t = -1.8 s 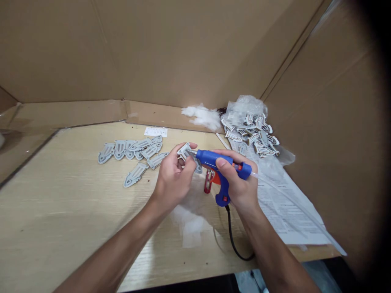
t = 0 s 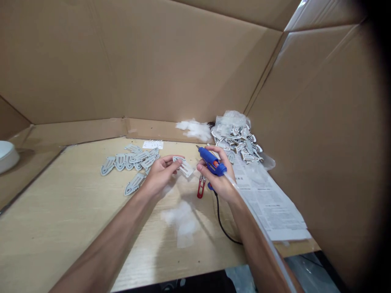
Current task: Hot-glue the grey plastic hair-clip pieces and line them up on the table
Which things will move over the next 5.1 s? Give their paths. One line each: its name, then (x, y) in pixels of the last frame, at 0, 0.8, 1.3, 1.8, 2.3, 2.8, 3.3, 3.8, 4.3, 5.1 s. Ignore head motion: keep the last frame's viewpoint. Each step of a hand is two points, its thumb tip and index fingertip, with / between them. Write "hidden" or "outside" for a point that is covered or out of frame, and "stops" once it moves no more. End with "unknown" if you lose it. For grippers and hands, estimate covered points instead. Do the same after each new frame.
blue hot glue gun: (212, 161) (203, 169) (199, 169) (205, 164) (207, 169) (206, 169) (205, 170) (198, 176) (218, 161) (211, 169)
grey plastic hair clip: (184, 167) (189, 172) (189, 172) (187, 169) (179, 163) (179, 163) (179, 163) (177, 160) (182, 162) (182, 162)
left hand: (186, 159)/(184, 158) (189, 173)/(191, 161) (193, 174)/(191, 165) (195, 169)/(186, 166) (189, 167)/(179, 149) (189, 167)/(179, 150) (188, 167)/(179, 151) (190, 165)/(177, 150) (191, 165)/(176, 157) (186, 159)/(182, 152)
right hand: (198, 166)/(206, 149) (193, 176)/(195, 157) (192, 177)/(194, 157) (194, 166)/(202, 151) (199, 168)/(197, 159) (197, 168)/(195, 160) (195, 170)/(194, 161) (188, 179)/(187, 163) (210, 160)/(213, 148) (204, 169)/(202, 161)

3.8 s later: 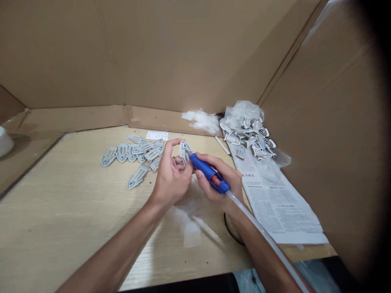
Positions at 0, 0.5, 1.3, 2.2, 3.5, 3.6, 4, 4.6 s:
blue hot glue gun: (209, 172) (233, 156) (224, 164) (225, 161) (223, 162) (223, 162) (220, 165) (218, 168)
grey plastic hair clip: (185, 153) (190, 155) (190, 155) (193, 159) (193, 158) (193, 158) stops
left hand: (200, 159)/(184, 141) (201, 159)/(183, 150) (195, 153)/(190, 144) (199, 156)/(193, 141) (198, 157)/(192, 139) stops
right hand: (198, 175)/(197, 157) (224, 154)/(228, 140) (216, 164)/(213, 155) (219, 158)/(214, 154) (216, 159)/(213, 154) (216, 159)/(212, 154) (209, 164)/(209, 156) (206, 166)/(207, 157)

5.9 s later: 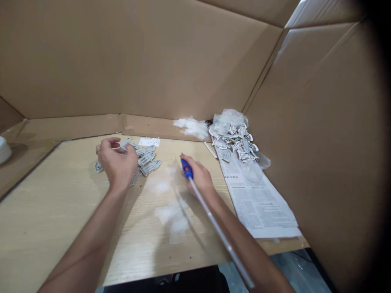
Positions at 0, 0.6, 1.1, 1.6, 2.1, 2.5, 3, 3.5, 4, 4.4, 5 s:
blue hot glue gun: (187, 168) (213, 155) (255, 148) (201, 161) (200, 161) (197, 163) (196, 164) (203, 162) (196, 170) stops
grey plastic hair clip: (226, 155) hidden hidden (186, 168) (184, 168) (184, 170) (185, 171) (182, 169) (173, 162) stops
left hand: (127, 146)/(120, 141) (196, 126)/(198, 127) (229, 156)/(227, 150) (192, 178)/(192, 161) (189, 179)/(189, 164) (188, 180)/(188, 163) (187, 180)/(189, 164) (185, 175)/(179, 166) (180, 163)/(172, 156) stops
right hand: (186, 173)/(182, 157) (202, 161)/(209, 147) (245, 143)/(250, 143) (190, 165)/(195, 149) (187, 165)/(195, 150) (184, 167)/(193, 151) (186, 168)/(193, 151) (191, 162)/(199, 150) (186, 169)/(188, 160) stops

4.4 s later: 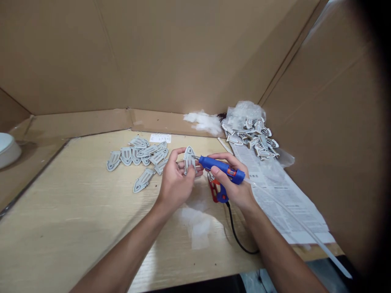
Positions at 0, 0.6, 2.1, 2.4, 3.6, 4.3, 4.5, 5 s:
blue hot glue gun: (221, 169) (220, 169) (240, 159) (231, 165) (225, 167) stops
left hand: (200, 162)/(189, 151) (201, 162)/(189, 151) (197, 159)/(185, 154) (196, 156)/(194, 152) (201, 160)/(199, 156) stops
right hand: (210, 167)/(210, 160) (210, 166)/(208, 159) (237, 153)/(232, 146) (224, 164)/(219, 155) (218, 167)/(214, 159) (218, 167)/(214, 159) (219, 166)/(214, 158) (215, 170)/(213, 160)

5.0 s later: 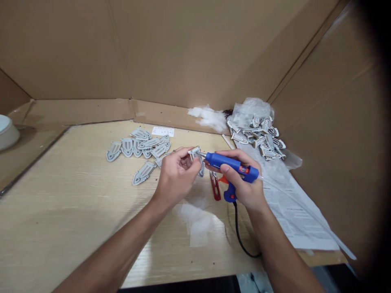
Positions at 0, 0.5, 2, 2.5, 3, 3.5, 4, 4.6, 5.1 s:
blue hot glue gun: (231, 166) (226, 173) hidden (252, 137) (238, 142) (221, 152) (227, 152) (233, 154) (221, 163)
grey plastic hair clip: (197, 160) (198, 160) (134, 141) (141, 140) (150, 139) stops
left hand: (203, 156)/(203, 154) (205, 155)/(204, 154) (137, 134)/(125, 134) (179, 148)/(175, 146) (190, 170)/(190, 170) (203, 157)/(199, 162) (209, 161)/(203, 162) (207, 159)/(197, 140) (215, 170)/(202, 146)
right hand: (220, 167)/(218, 156) (213, 174)/(214, 161) unknown

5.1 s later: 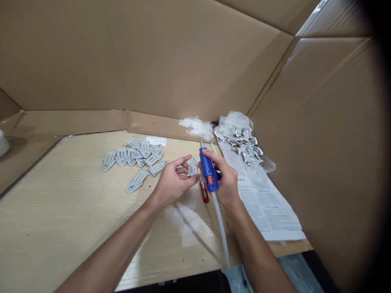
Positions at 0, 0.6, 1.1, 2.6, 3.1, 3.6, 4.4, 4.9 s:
blue hot glue gun: (208, 169) (204, 173) (211, 166) (211, 168) (207, 169) (199, 175) (229, 159) (216, 167)
grey plastic hair clip: (192, 167) (189, 166) (185, 159) (185, 159) (184, 159) (182, 157) (182, 158) (182, 160)
left hand: (203, 176)/(192, 154) (198, 176)/(191, 154) (194, 162)/(188, 154) (195, 160)/(184, 155) (192, 161)/(186, 156) (193, 161)/(187, 154) (187, 159)/(180, 153) (184, 161)/(181, 154)
right hand: (202, 171)/(203, 153) (199, 177)/(194, 156) (199, 169)/(202, 156) (200, 170)/(198, 159) (196, 170)/(195, 160) (191, 176)/(192, 159) (225, 154)/(219, 148) (208, 167)/(203, 159)

